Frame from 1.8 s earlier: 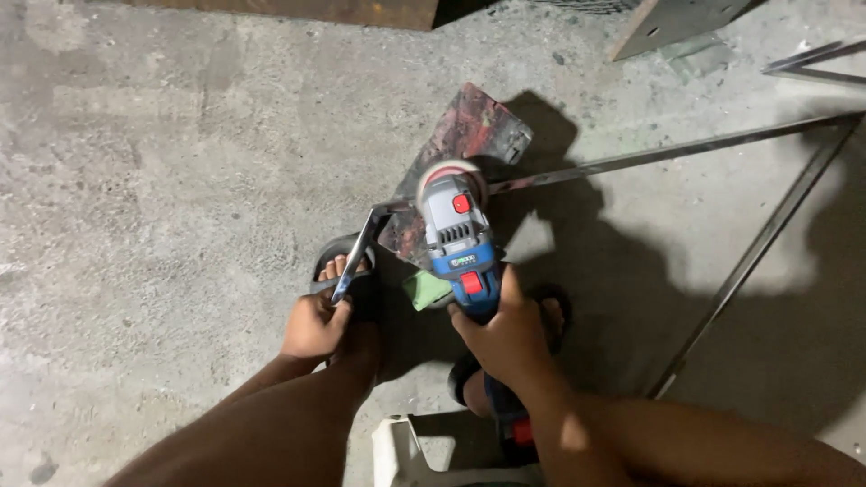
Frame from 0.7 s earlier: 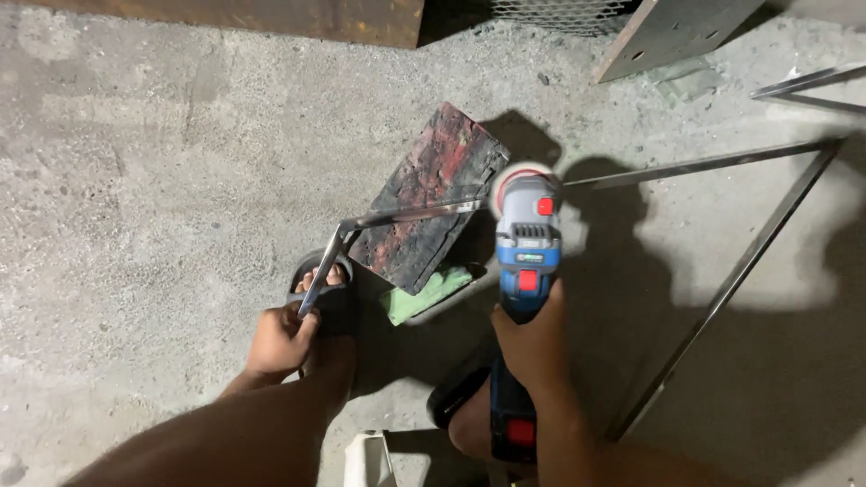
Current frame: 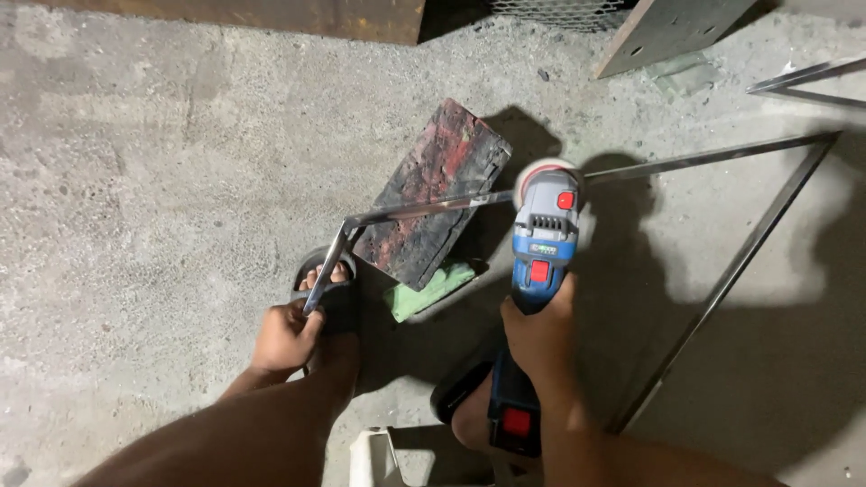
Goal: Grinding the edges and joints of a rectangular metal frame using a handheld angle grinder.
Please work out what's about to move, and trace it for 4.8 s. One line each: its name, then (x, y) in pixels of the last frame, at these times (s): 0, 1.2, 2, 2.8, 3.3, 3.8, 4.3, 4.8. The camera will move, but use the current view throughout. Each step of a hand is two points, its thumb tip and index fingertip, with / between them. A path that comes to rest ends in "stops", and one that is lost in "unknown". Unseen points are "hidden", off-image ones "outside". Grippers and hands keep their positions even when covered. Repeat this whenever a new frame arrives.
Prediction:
blue cordless angle grinder: (543, 250) (507, 255) (470, 266) (504, 252) (551, 244) (463, 268) (459, 281) (499, 266)
rectangular metal tube frame: (593, 177) (574, 179) (568, 181) (573, 179) (600, 174) (564, 184) stops
right hand: (507, 304)/(540, 280) (484, 307)/(513, 281) (467, 321)/(487, 293) (479, 305)/(510, 276) (513, 298)/(545, 272) (461, 320)/(485, 281) (458, 330)/(495, 283) (482, 319)/(511, 297)

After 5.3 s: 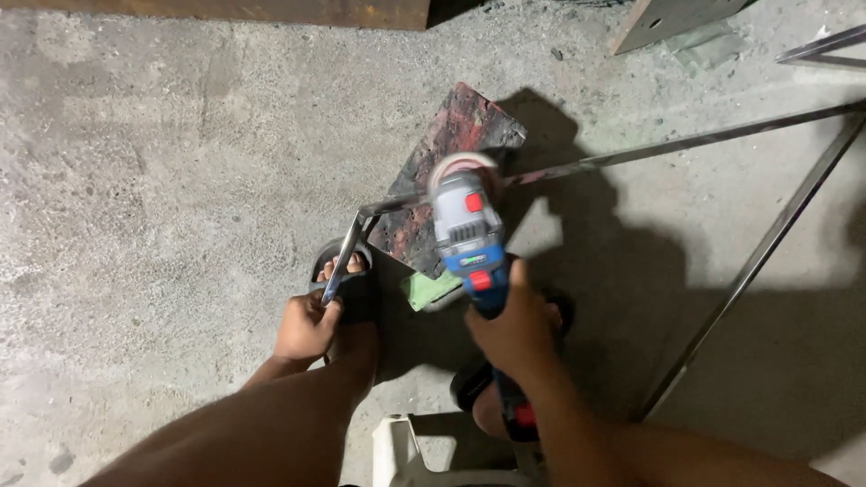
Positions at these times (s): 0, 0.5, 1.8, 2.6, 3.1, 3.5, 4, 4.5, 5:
blue cordless angle grinder: (475, 261) (532, 244) (482, 249) (518, 243) (499, 258) (558, 237) (461, 266) (561, 234) (525, 240)
rectangular metal tube frame: (585, 164) (584, 160) (552, 175) (581, 166) (548, 175) (522, 181) (544, 174) (517, 181) (581, 164)
left hand: (336, 305)/(335, 315) (338, 306)/(337, 317) (290, 309)/(291, 327) (281, 315)/(282, 329) stops
right hand: (468, 308)/(500, 275) (503, 299)/(538, 267) (477, 303)/(502, 274) (497, 298)/(526, 273) (484, 309)/(509, 286) (517, 289)/(558, 261) (465, 313)/(487, 282) (526, 287)/(555, 261) (500, 289)/(531, 262)

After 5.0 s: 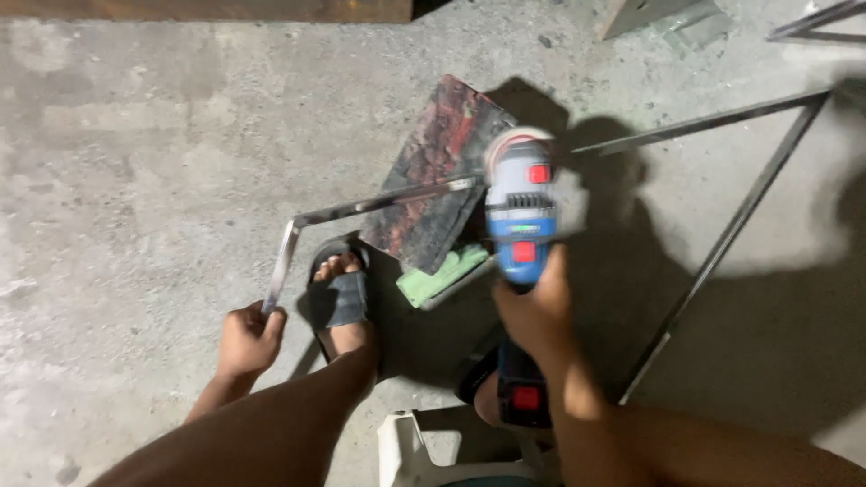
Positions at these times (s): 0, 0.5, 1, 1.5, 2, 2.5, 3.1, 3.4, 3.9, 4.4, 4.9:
blue cordless angle grinder: (522, 231) (498, 238) (562, 218) (468, 251) (550, 225) (563, 214) (571, 222) (581, 217) (572, 221) (570, 230) (568, 222)
rectangular metal tube frame: (576, 152) (548, 162) (516, 169) (542, 163) (504, 174) (516, 172) (525, 170) (530, 169) (516, 170) stops
right hand: (499, 281)/(530, 253) (483, 292)/(512, 256) (530, 274)/(563, 244) (471, 300)/(486, 264) (517, 277)/(553, 246) (536, 268)/(570, 241) (551, 276)/(583, 254) (555, 271)/(589, 246) (549, 277)/(582, 239) (552, 280)/(580, 255) (547, 275)/(580, 244)

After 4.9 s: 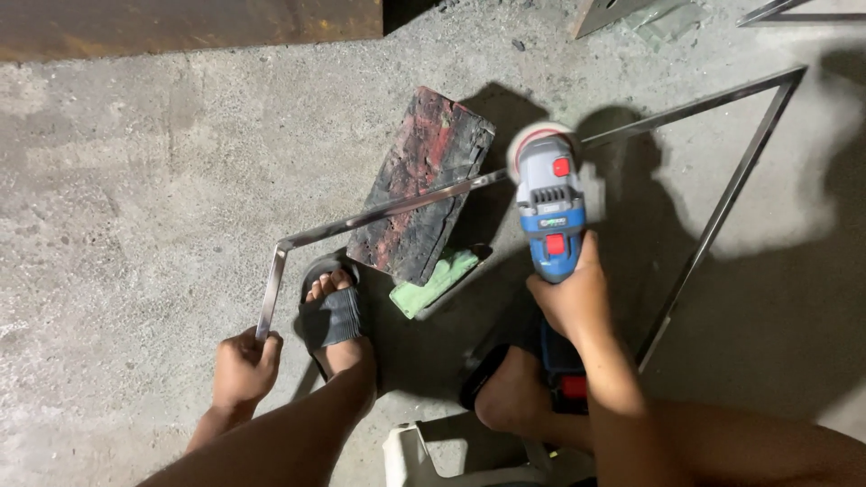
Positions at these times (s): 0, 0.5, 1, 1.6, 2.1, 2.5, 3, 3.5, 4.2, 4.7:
blue cordless angle grinder: (552, 225) (529, 253) (538, 237) (468, 263) (532, 229) (486, 242) (478, 241) (550, 208) (425, 255) (523, 233)
rectangular metal tube frame: (498, 176) (551, 153) (483, 180) (523, 164) (559, 145) (524, 163) (523, 162) (494, 171) (484, 177) (466, 189)
left hand: (274, 336)/(270, 360) (272, 335)/(265, 361) (274, 336)/(269, 362) (272, 337)/(267, 360) (272, 335)/(275, 354) (274, 334)/(274, 356) (272, 334)/(277, 350) (271, 333)/(264, 358) (227, 354)/(227, 382) (211, 357)/(208, 386)
right hand: (535, 279)/(565, 245) (521, 301)/(545, 278) (522, 292)/(550, 266) (481, 313)/(499, 287) (520, 291)/(550, 249) (491, 298)/(502, 261) (485, 300)/(496, 256) (536, 269)/(570, 228) (435, 312)/(446, 286) (506, 291)/(529, 256)

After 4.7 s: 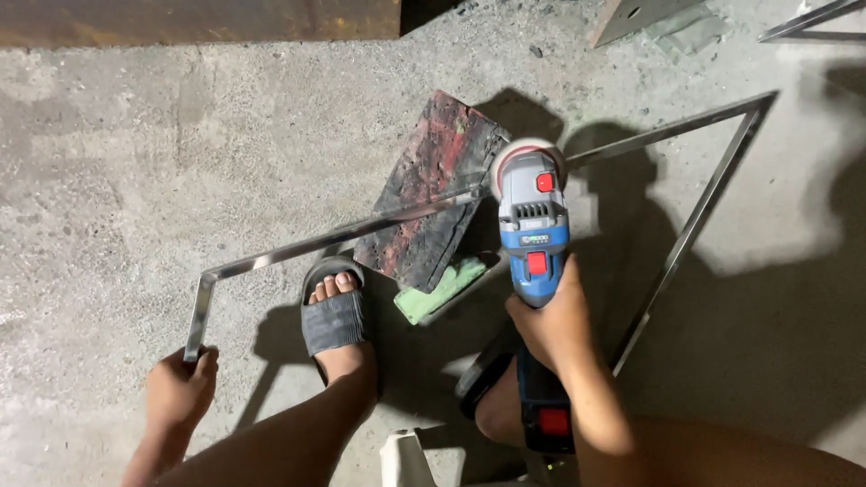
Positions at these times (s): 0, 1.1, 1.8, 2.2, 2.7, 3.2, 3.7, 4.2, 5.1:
blue cordless angle grinder: (536, 242) (472, 261) (471, 261) (535, 231) (466, 246) (756, 136) (616, 232) (583, 244) (593, 271)
rectangular metal tube frame: (476, 193) (504, 180) (502, 179) (478, 187) (503, 174) (488, 171) (496, 189) (478, 195) (471, 189)
left hand: (211, 353)/(206, 382) (204, 352)/(203, 386) (205, 351)/(202, 385) (205, 351)/(203, 386) (208, 349)/(204, 380) (211, 351)/(206, 382) (219, 328)/(225, 357) (200, 355)/(198, 393) (187, 370)/(184, 409)
right hand: (515, 301)/(540, 266) (476, 317)/(498, 285) (479, 320)/(496, 291) (514, 292)/(559, 248) (473, 308)/(497, 283) (713, 208)/(731, 173) (597, 290)/(621, 252) (571, 286)/(607, 270) (582, 313)/(611, 281)

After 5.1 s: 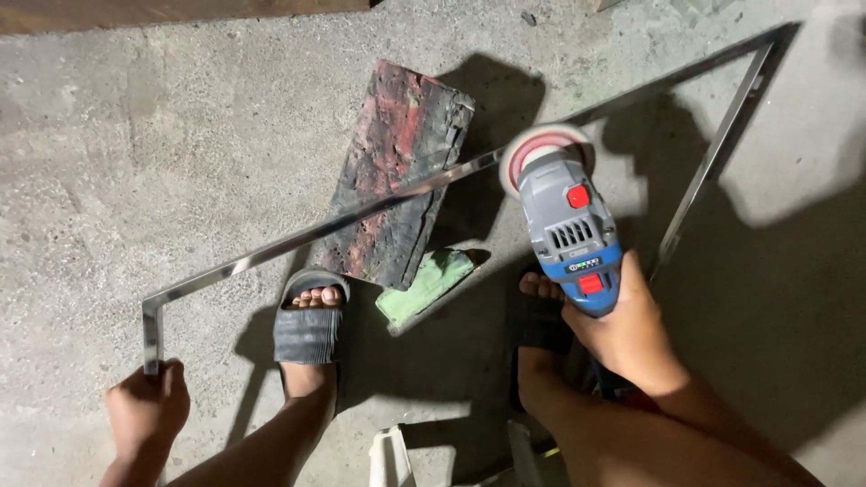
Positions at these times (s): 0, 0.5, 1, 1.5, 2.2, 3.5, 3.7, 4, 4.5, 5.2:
blue cordless angle grinder: (582, 262) (543, 232) (529, 232) (521, 233) (511, 231) (501, 244) (540, 224) (569, 209) (564, 213) (577, 203)
rectangular metal tube frame: (460, 170) (451, 172) (444, 173) (438, 174) (433, 179) (412, 190) (451, 171) (456, 167) stops
right hand: (568, 308)/(602, 272) (534, 286)/(571, 250) (527, 286)/(563, 249) (526, 287)/(559, 249) (523, 286)/(548, 242) (519, 297)/(531, 246) (536, 283)/(564, 248) (561, 272)/(587, 235) (557, 276)/(585, 230) (565, 267)/(592, 231)

